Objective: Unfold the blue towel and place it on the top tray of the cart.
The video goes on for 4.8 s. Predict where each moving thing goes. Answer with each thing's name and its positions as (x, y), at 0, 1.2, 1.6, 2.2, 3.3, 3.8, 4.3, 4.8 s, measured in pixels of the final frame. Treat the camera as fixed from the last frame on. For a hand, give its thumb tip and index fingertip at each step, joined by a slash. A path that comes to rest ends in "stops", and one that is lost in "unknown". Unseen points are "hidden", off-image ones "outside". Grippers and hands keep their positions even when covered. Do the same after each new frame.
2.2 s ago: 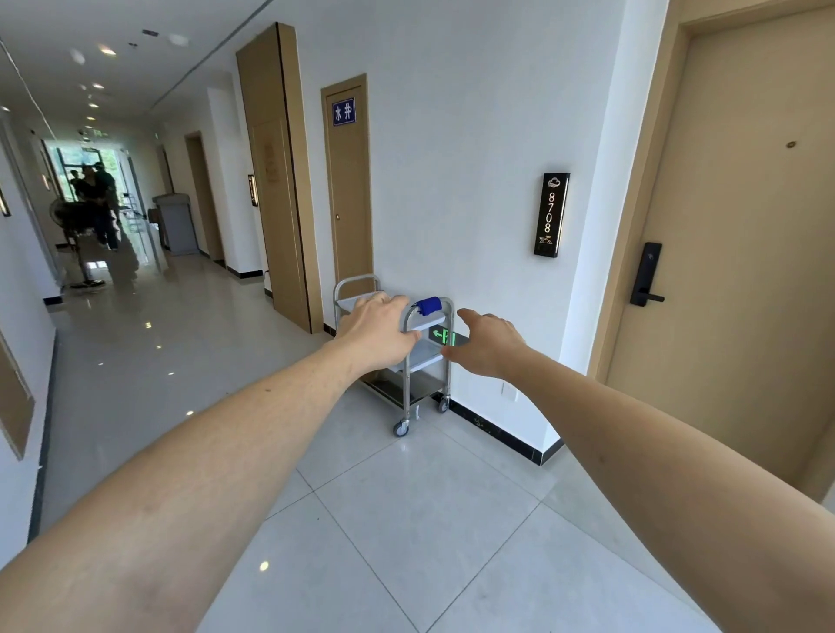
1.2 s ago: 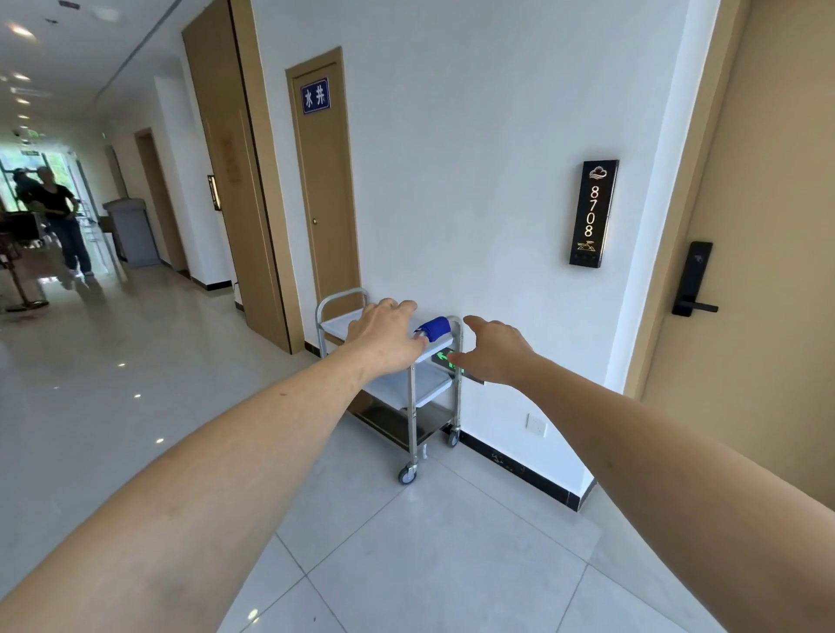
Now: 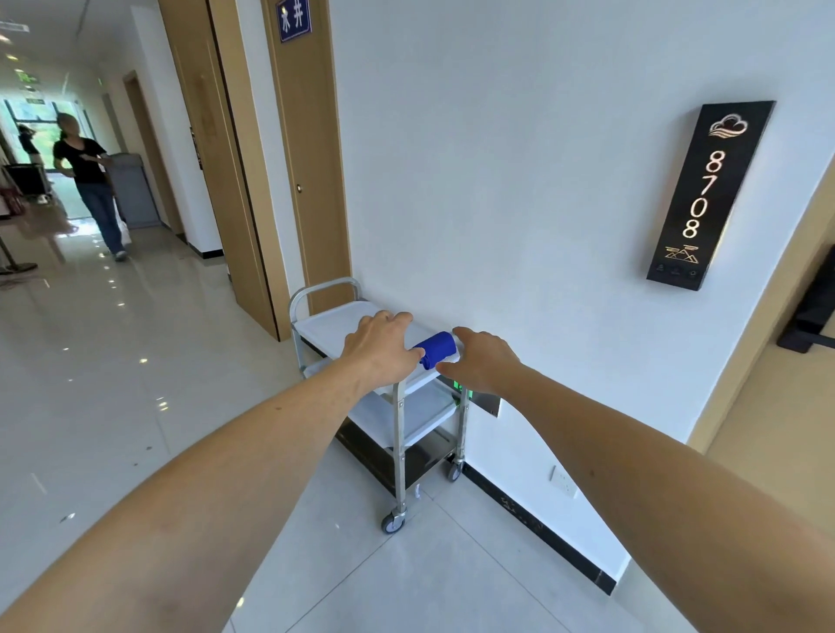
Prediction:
blue towel: (437, 348) (437, 348) (437, 348) (437, 352) (431, 346) (413, 342) (387, 327) (367, 337)
left hand: (420, 348)/(407, 314) (394, 312)/(391, 300) (408, 319)/(405, 310) (411, 329)/(415, 323) (396, 323)/(408, 321) (393, 328)/(398, 329) (377, 315)/(381, 319) (371, 317)/(373, 318)
right hand: (438, 364)/(454, 338) (411, 328)/(422, 326) (420, 333)/(430, 334) (413, 352)/(437, 339) (414, 346)/(424, 338) (401, 346)/(411, 334) (375, 330)/(385, 317) (352, 336)/(383, 321)

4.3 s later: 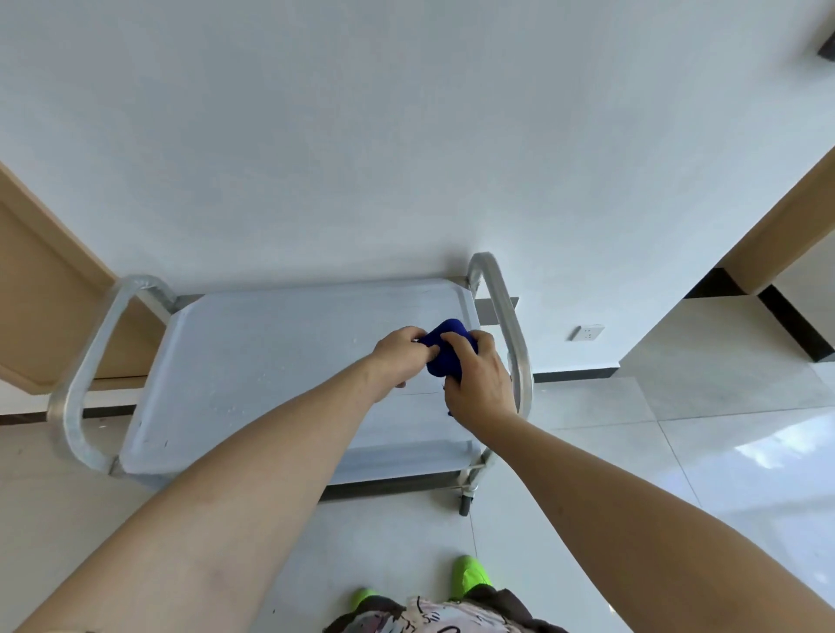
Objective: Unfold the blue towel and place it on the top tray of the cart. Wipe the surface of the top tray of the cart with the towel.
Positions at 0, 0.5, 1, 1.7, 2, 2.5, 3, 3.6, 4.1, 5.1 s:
blue towel: (449, 347) (422, 392) (423, 394) (442, 404) (441, 400) (435, 366) (427, 319) (429, 316) (431, 383) (390, 401)
left hand: (434, 344)/(433, 343) (415, 355)/(423, 354) (404, 345)/(414, 349) (394, 387)/(390, 366) (397, 387)/(390, 360) (389, 357)/(386, 332) (383, 336)/(378, 317) (382, 351)/(380, 336) (387, 356)/(380, 333) (344, 405)/(343, 350)
right hand: (456, 375)/(446, 337) (404, 417)/(437, 344) (438, 387)/(445, 378) (418, 409)/(427, 382) (403, 409)/(415, 377) (394, 373)/(409, 339) (391, 324)/(405, 297) (396, 321)/(410, 297) (392, 383)/(412, 355) (351, 394)/(369, 366)

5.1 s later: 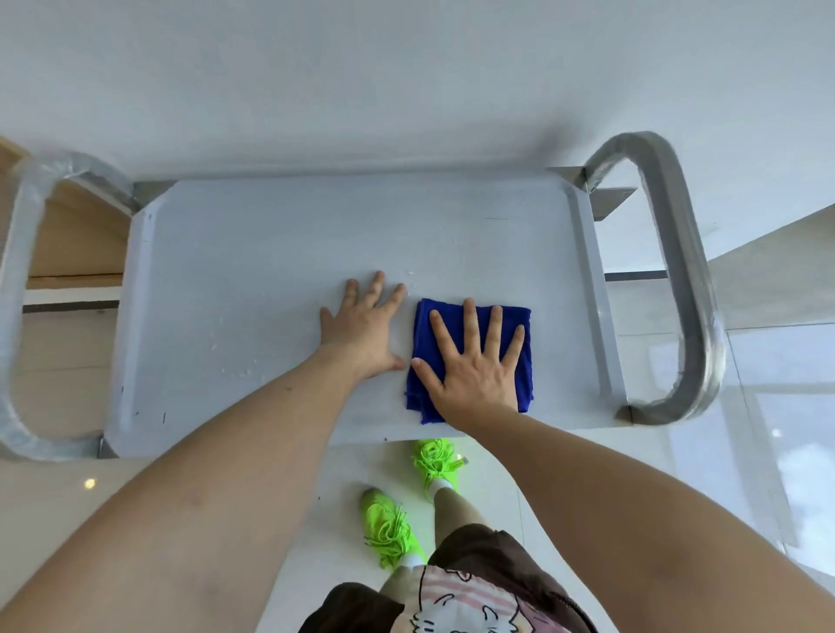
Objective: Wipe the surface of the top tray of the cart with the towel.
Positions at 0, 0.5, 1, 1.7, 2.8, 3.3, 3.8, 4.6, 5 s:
blue towel: (471, 360) (463, 264) (446, 210) (470, 309) (414, 400) (341, 375) (344, 250) (344, 300) (315, 411)
left hand: (406, 363)/(400, 281) (408, 351)/(400, 270) (407, 349)/(398, 269) (411, 348)/(400, 273) (290, 356)/(292, 304) (294, 351)/(295, 301) (292, 356)/(294, 298) (292, 354)/(291, 303) (261, 361)/(292, 301)
right hand: (421, 355)/(442, 309) (412, 262)/(434, 223) (395, 210)/(416, 175) (422, 304)/(448, 264) (356, 393)/(399, 348) (288, 371)/(311, 325) (294, 247)/(317, 209) (295, 296)/(319, 257) (261, 410)/(301, 363)

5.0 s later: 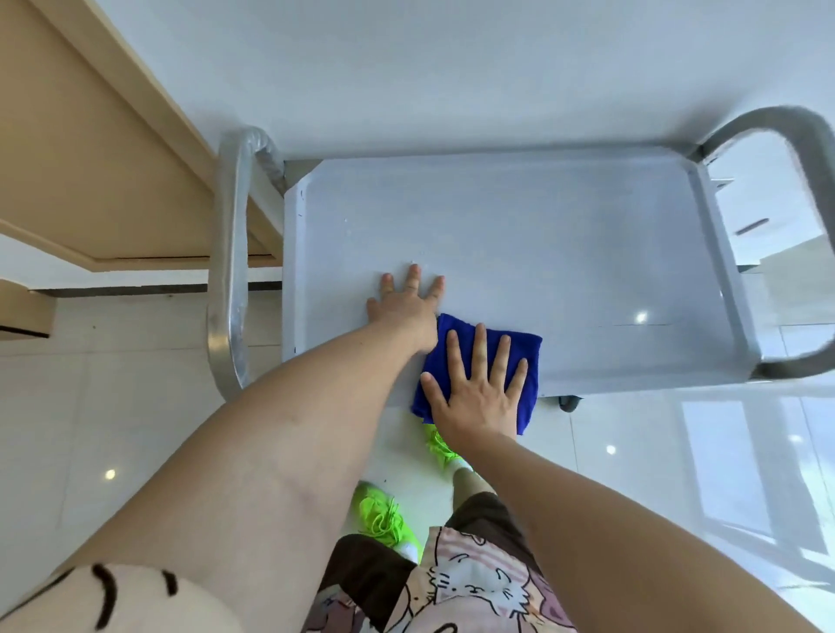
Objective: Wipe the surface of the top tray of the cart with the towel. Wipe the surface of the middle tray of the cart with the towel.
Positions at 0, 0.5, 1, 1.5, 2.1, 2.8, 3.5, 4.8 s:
blue towel: (480, 375) (424, 376) (395, 299) (345, 207) (340, 226) (347, 378) (366, 450) (378, 421)
left hand: (414, 329)/(439, 275) (337, 324)/(341, 272) (330, 317)/(306, 281) (326, 329)/(310, 285) (360, 408)/(337, 385) (324, 474)/(296, 435) (318, 541)/(305, 507) (356, 470)/(347, 456)
right hand: (431, 372)/(459, 331) (369, 387)/(385, 337) (341, 309)/(356, 262) (293, 218)/(305, 177) (289, 244)/(297, 199) (298, 412)/(295, 357) (390, 475)/(340, 455) (411, 434)/(379, 404)

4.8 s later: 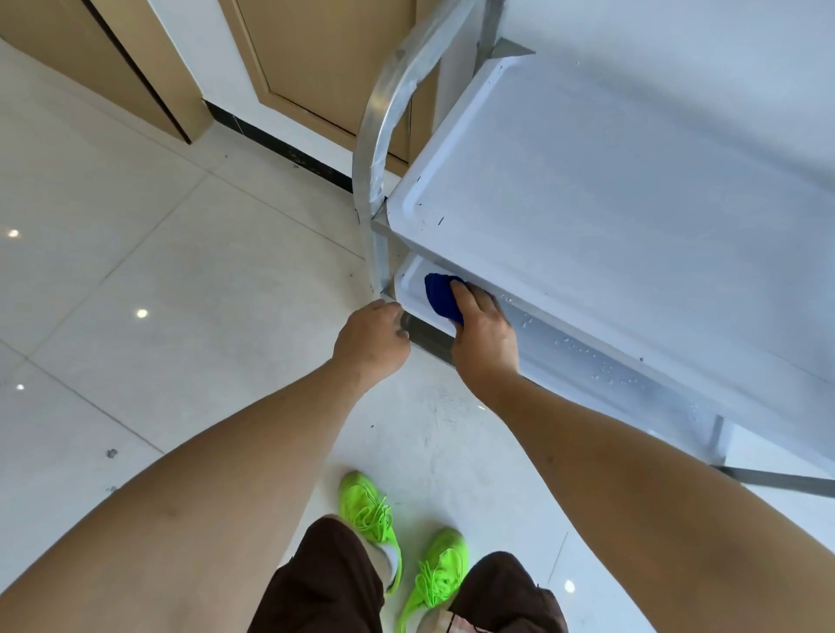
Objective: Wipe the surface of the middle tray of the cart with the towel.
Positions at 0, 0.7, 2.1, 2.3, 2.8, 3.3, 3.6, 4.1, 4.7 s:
blue towel: (447, 298) (450, 304) (487, 193) (482, 206) (470, 272) (479, 326) (508, 336) (536, 309) (552, 237)
left hand: (399, 329)/(395, 317) (427, 278)/(429, 261) (434, 273)/(425, 253) (432, 269)/(424, 254) (433, 269)/(426, 261) (449, 278)/(427, 262) (451, 275)/(424, 268) (494, 288)/(494, 286) (506, 292)/(502, 273)
right hand: (470, 332)/(459, 282) (424, 297)/(443, 267) (467, 186)/(474, 170) (458, 200)/(469, 180) (442, 259)/(454, 236) (455, 312)/(470, 287) (487, 319)/(507, 297) (510, 290)/(529, 269) (531, 223)/(547, 207)

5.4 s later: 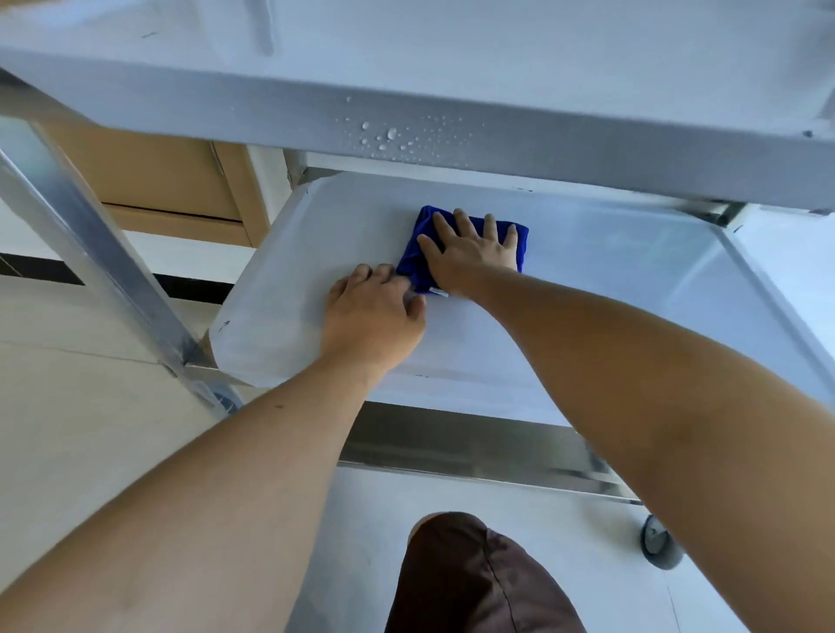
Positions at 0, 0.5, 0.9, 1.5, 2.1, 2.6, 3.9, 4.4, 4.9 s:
blue towel: (465, 253) (505, 328) (573, 364) (595, 341) (574, 240) (580, 253) (751, 368) (707, 266) (650, 245)
left hand: (413, 292)/(403, 292) (417, 293)/(407, 282) (421, 291)/(407, 273) (518, 303)/(510, 306) (528, 300)/(514, 295) (526, 303)/(511, 303) (659, 344)/(644, 334) (658, 343)/(649, 346) (648, 339)/(645, 346)
right hand: (425, 241)/(440, 212) (458, 311)/(473, 276) (532, 343)/(540, 301) (551, 317)/(560, 283) (541, 221)/(552, 208) (547, 236)/(560, 217) (711, 336)/(719, 305) (680, 244)/(684, 238) (617, 226)/(620, 217)

